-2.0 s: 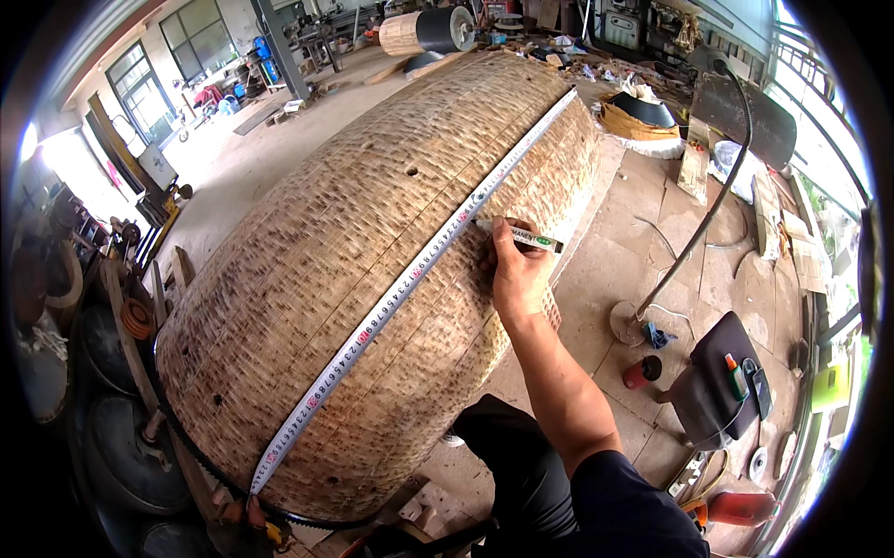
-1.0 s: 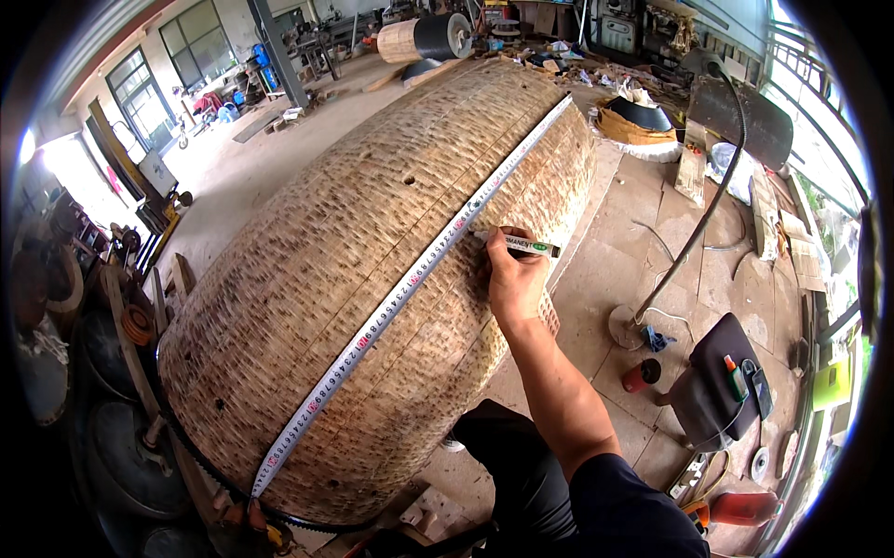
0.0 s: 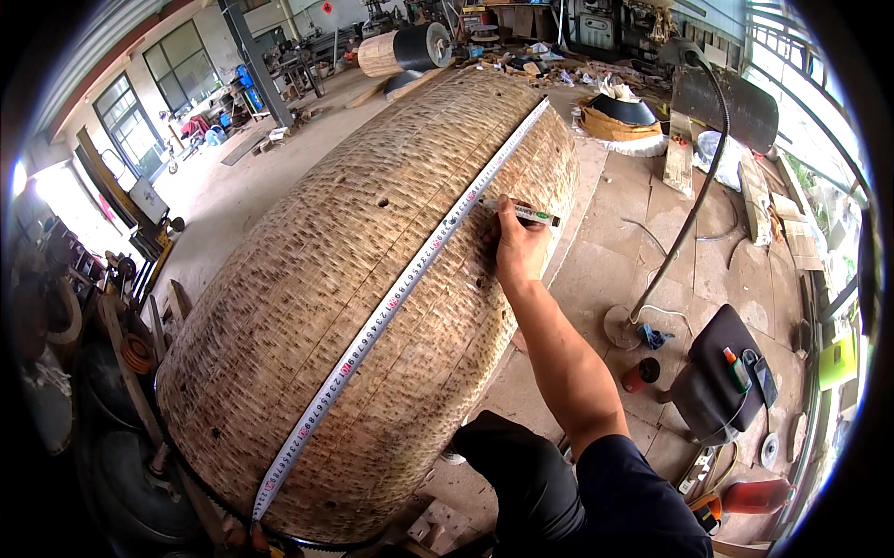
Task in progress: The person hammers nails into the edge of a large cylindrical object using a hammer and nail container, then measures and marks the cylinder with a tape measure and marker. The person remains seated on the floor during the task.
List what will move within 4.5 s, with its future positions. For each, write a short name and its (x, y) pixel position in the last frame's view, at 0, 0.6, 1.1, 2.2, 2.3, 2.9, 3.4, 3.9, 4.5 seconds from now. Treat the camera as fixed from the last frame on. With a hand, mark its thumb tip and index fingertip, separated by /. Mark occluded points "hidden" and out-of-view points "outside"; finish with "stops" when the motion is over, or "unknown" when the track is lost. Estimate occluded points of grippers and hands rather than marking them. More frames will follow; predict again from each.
white and green marker pen: (527, 212) (525, 211) (539, 207) (545, 178) (547, 176) (547, 176) (566, 157) (555, 152) (555, 151)
tape measure with white blade: (395, 297) (395, 297) (395, 289) (400, 280) (401, 280) (399, 278) (402, 268) stops
left hand: (256, 532)/(251, 516) (257, 533)/(251, 515) (256, 533)/(250, 515) (258, 541)/(251, 521) (258, 541)/(251, 520) (256, 543)/(250, 522) (254, 542)/(247, 520) (255, 556)/(248, 531) (255, 556)/(247, 534)
right hand: (505, 199)/(501, 207) (502, 198)/(499, 208) (516, 192)/(509, 198) (527, 164)/(525, 167) (528, 164)/(526, 166) (526, 165)/(524, 172) (550, 142)/(547, 149) (541, 137)/(541, 149) (540, 137)/(538, 146)

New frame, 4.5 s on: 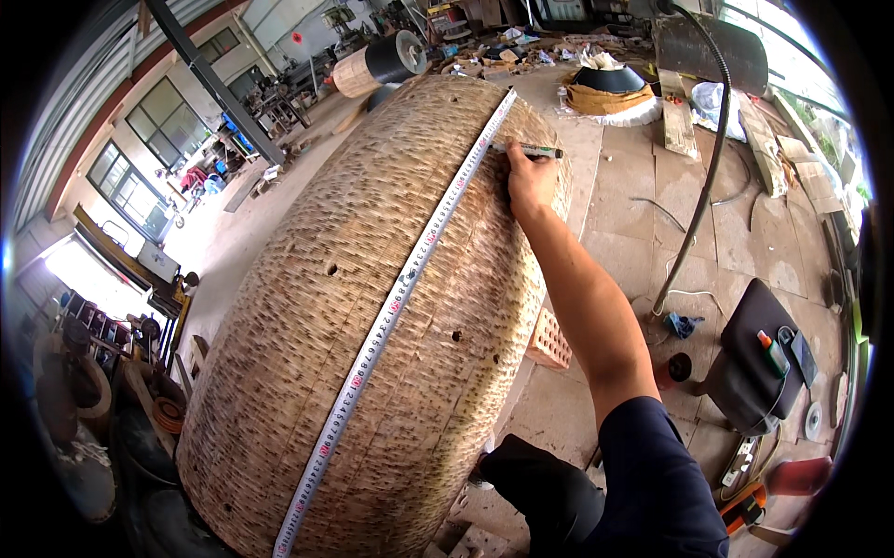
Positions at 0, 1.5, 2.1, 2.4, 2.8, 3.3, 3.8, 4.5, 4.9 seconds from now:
white and green marker pen: (532, 151) (544, 125) (550, 121) (490, 177) (460, 168) (460, 168) (462, 144) (469, 125) (470, 128)
tape measure with white blade: (394, 304) (396, 294) (397, 292) (404, 287) (384, 288) (372, 292) (363, 298) (361, 295) (356, 314)
right hand: (511, 139)/(513, 148) (523, 111)/(528, 122) (525, 114)/(532, 119) (475, 164)/(473, 141) (452, 163)/(453, 141) (450, 159)/(450, 136) (454, 138)/(459, 120) (460, 120)/(463, 103) (459, 127)/(463, 108)

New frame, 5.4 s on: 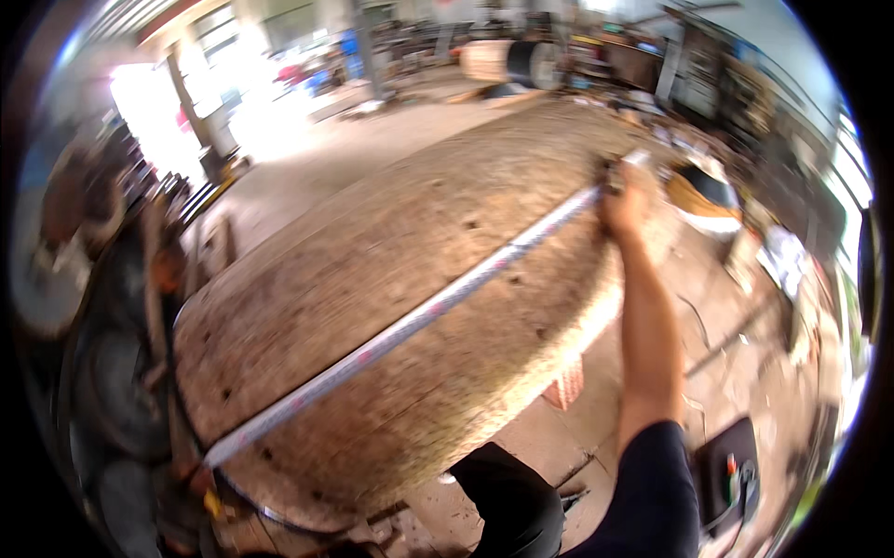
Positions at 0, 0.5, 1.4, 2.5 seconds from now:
white and green marker pen: (613, 177) (620, 169) (611, 180) (281, 468)
tape measure with white blade: (440, 301) (453, 285) (424, 308) (316, 383)
left hand: (205, 477)/(206, 470) (198, 477)/(200, 474) (201, 478)/(195, 464) (228, 463)/(223, 459)
right hand: (605, 173)/(617, 157) (613, 159)/(621, 146) (607, 176)/(620, 159) (264, 464)/(251, 449)

